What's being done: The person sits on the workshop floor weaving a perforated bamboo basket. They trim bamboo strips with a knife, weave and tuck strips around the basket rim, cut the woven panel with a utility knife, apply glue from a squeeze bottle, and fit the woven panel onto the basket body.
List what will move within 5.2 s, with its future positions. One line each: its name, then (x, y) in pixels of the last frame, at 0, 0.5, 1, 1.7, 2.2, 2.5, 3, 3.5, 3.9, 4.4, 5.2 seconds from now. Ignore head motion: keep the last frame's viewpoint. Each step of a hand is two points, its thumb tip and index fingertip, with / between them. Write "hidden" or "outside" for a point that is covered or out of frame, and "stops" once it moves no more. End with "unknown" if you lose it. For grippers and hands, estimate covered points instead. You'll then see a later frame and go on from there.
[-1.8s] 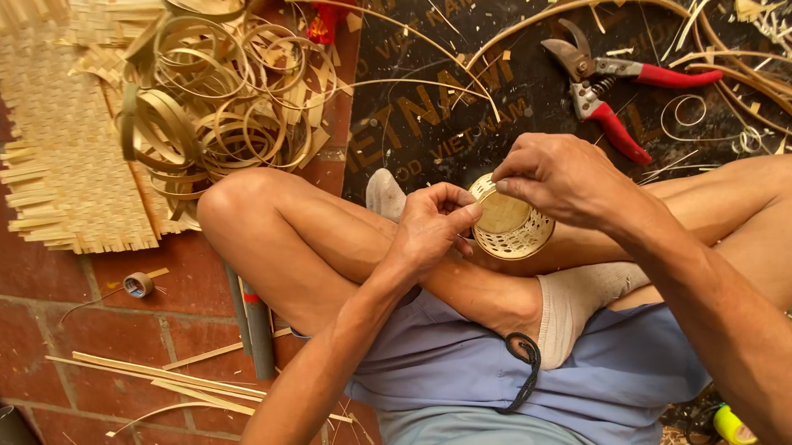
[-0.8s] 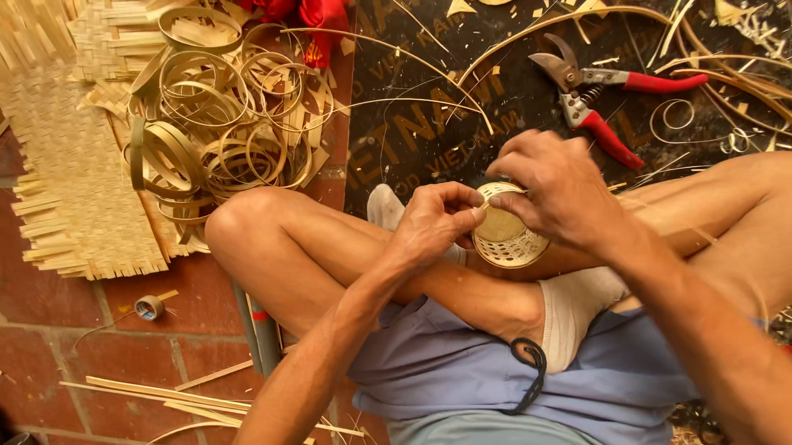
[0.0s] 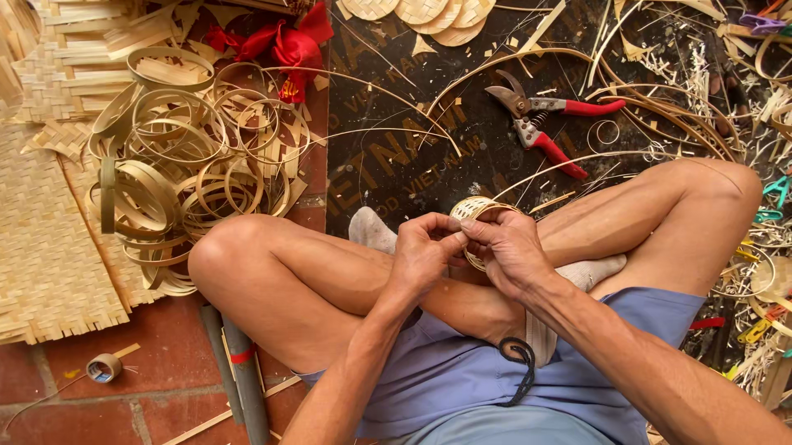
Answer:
small perforated bamboo basket: (479, 225) (488, 234) (482, 236) (475, 240) (476, 234) (483, 223) (486, 223) (492, 233) (493, 236) (484, 239) (472, 245)
long thin bamboo binding strip: (563, 162) (602, 155) (468, 207) (465, 211) (449, 215) (530, 129) (544, 127) (579, 122) (473, 211) (470, 213) (501, 178)
left hand: (465, 231)/(465, 230) (459, 232)/(457, 228) (463, 214)/(460, 212) (457, 218)/(456, 214) (449, 226)/(450, 225) (462, 231)/(463, 232) (466, 226)/(466, 229) (463, 233)/(463, 233) (465, 219)/(464, 216) (463, 221)/(461, 216) (457, 220)/(453, 214)
right hand: (470, 221)/(466, 217) (487, 211)/(490, 201) (476, 207)/(475, 202) (477, 211)/(476, 207) (454, 207)/(451, 193) (471, 229)/(472, 227) (470, 219)/(469, 221) (479, 207)/(491, 198) (479, 204)/(487, 199) (481, 211)/(487, 209) (471, 213)/(474, 211)

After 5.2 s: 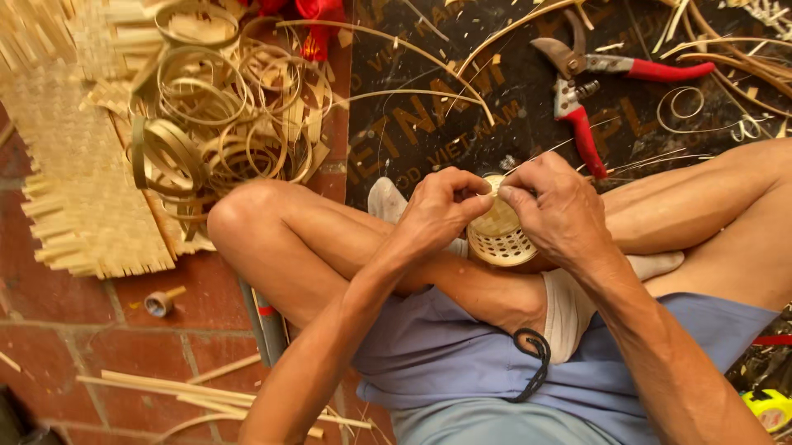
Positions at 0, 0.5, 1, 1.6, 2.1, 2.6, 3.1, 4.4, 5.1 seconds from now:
small perforated bamboo basket: (501, 227) (500, 218) (498, 222) (507, 223) (510, 215) (512, 223) (508, 225) (523, 217) (523, 221)
long thin bamboo binding strip: (544, 152) (484, 189) (489, 186) (490, 192) (492, 190) (498, 196) (491, 200) (508, 186) (508, 190)
left hand: (486, 198)/(483, 191) (470, 205)/(466, 204) (481, 196)/(480, 186) (485, 201)/(483, 191) (479, 209)/(480, 208) (479, 220)/(483, 203) (480, 215)/(484, 203) (493, 202)/(498, 190) (493, 205)/(498, 192)
right hand: (503, 192)/(508, 189) (502, 185)/(505, 177) (496, 189)/(498, 181) (501, 192)/(507, 187) (513, 182)/(511, 172) (521, 173)/(523, 163) (512, 190)/(520, 189) (527, 184)/(531, 176) (524, 189)/(534, 184)

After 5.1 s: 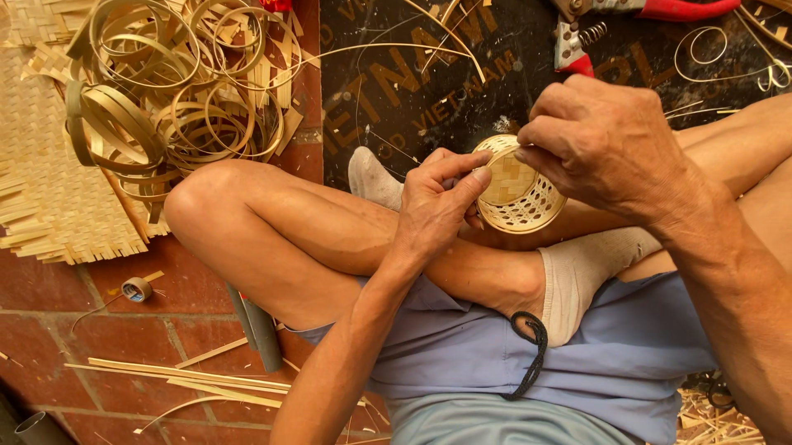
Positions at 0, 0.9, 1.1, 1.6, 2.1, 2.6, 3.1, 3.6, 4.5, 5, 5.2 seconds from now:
small perforated bamboo basket: (519, 188) (523, 180) (521, 187) (522, 184) (520, 191) (521, 182) (517, 179) (518, 181) (520, 168) (511, 158) (510, 159)
long thin bamboo binding strip: (502, 153) (548, 132) (432, 137) (502, 140) (494, 151) (557, 146) (547, 149) hidden hidden hidden hidden
left hand: (485, 171)/(492, 157) (487, 178)/(507, 149) (480, 185)/(504, 149) (482, 180)/(502, 151) (482, 175)/(493, 150) (486, 166)/(486, 150) (483, 188)/(515, 142) (492, 186)/(524, 141) (504, 203)/(498, 139) (498, 205)/(497, 132) (505, 203)/(505, 127)
right hand: (520, 151)/(531, 144) (587, 112)/(582, 116) (486, 98)/(484, 96) (512, 137)/(507, 129) (509, 151)/(511, 146) (568, 146)/(561, 132) (556, 163)/(549, 151) (556, 198)/(551, 152) (540, 203)/(567, 138) (506, 164)/(503, 148) (490, 159)/(486, 156)

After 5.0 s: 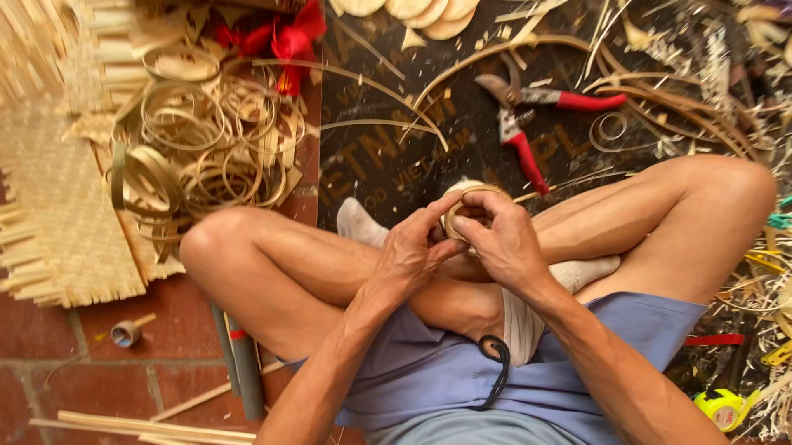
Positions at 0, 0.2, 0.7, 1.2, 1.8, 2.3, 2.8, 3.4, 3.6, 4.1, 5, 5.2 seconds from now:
small perforated bamboo basket: (470, 210) (470, 211) (478, 211) (483, 221) (472, 227) (469, 223) (466, 231) (468, 234) (467, 233) (471, 225) (476, 234) (476, 240)
left hand: (463, 248)/(459, 190) (468, 246)/(464, 187) (476, 250)/(476, 188) (470, 242)/(472, 189) (446, 242)/(452, 208) (445, 214)/(444, 204) (439, 211)/(438, 210) (439, 217)/(438, 217) (439, 208)/(440, 206) (451, 211)/(452, 200) (461, 221)/(460, 216) (469, 249)/(466, 241)
right hand: (466, 215)/(465, 203) (456, 212)/(452, 210) (466, 207)/(462, 206) (492, 199)/(492, 183) (477, 211)/(460, 201) (476, 203)/(458, 192) (471, 205)/(463, 191) (472, 211)/(463, 197) (472, 205)/(463, 193) (482, 200)/(476, 184) (485, 218)/(479, 195) (491, 244)/(486, 222)

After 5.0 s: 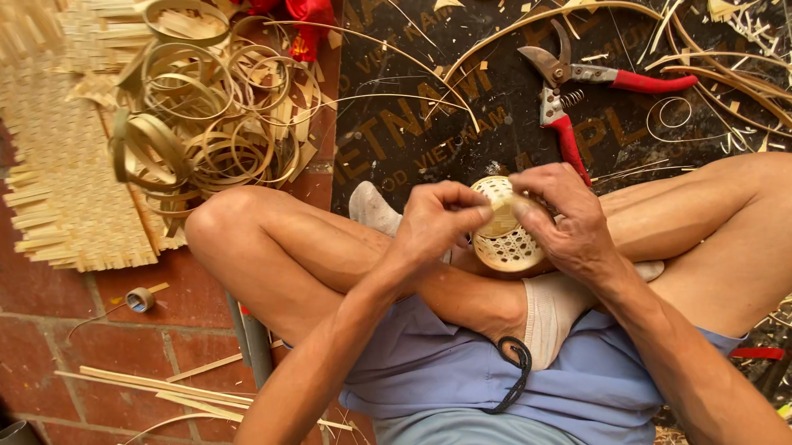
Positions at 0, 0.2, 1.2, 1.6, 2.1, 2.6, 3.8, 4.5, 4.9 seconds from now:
small perforated bamboo basket: (505, 226) (505, 234) (506, 237) (507, 230) (511, 230) (528, 225) (507, 232) (499, 221) (499, 220)
left hand: (489, 210)/(489, 204) (496, 243)/(493, 233) (502, 257)/(500, 245) (496, 227)/(495, 220) (491, 215)/(489, 210) (514, 200)/(507, 193) (496, 220)/(510, 201) (491, 194)/(483, 186) (468, 230)/(462, 217)
right hand: (517, 211)/(514, 185) (522, 239)/(519, 215) (523, 250)/(519, 234) (517, 228)/(512, 209) (513, 210)/(505, 197) (525, 206)/(538, 197) (517, 216)/(527, 209) (511, 200)/(520, 191) (528, 239)/(544, 228)

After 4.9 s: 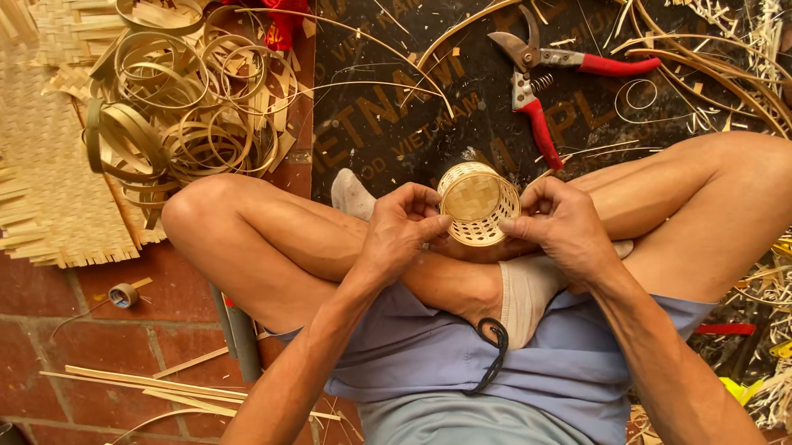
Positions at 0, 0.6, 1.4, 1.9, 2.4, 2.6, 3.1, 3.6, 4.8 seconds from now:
small perforated bamboo basket: (478, 205) (476, 195) (491, 190) (498, 187) (494, 186) (493, 188) (493, 198) (492, 195) (482, 203)
left hand: (447, 216)/(442, 203) (450, 201)/(446, 178) (474, 205)/(480, 174) (478, 201)/(480, 171) (477, 206)/(479, 173) (474, 211)/(474, 177) (475, 211)/(476, 179) (470, 213)/(471, 181) (447, 212)/(449, 182)
right hand: (506, 223)/(521, 212) (492, 202)/(498, 193) (474, 180)/(475, 180) (487, 161)/(486, 163) (476, 235)/(491, 223) (487, 241)/(498, 233) (509, 228)/(508, 214) (499, 242)/(490, 233) (522, 200)/(520, 201)

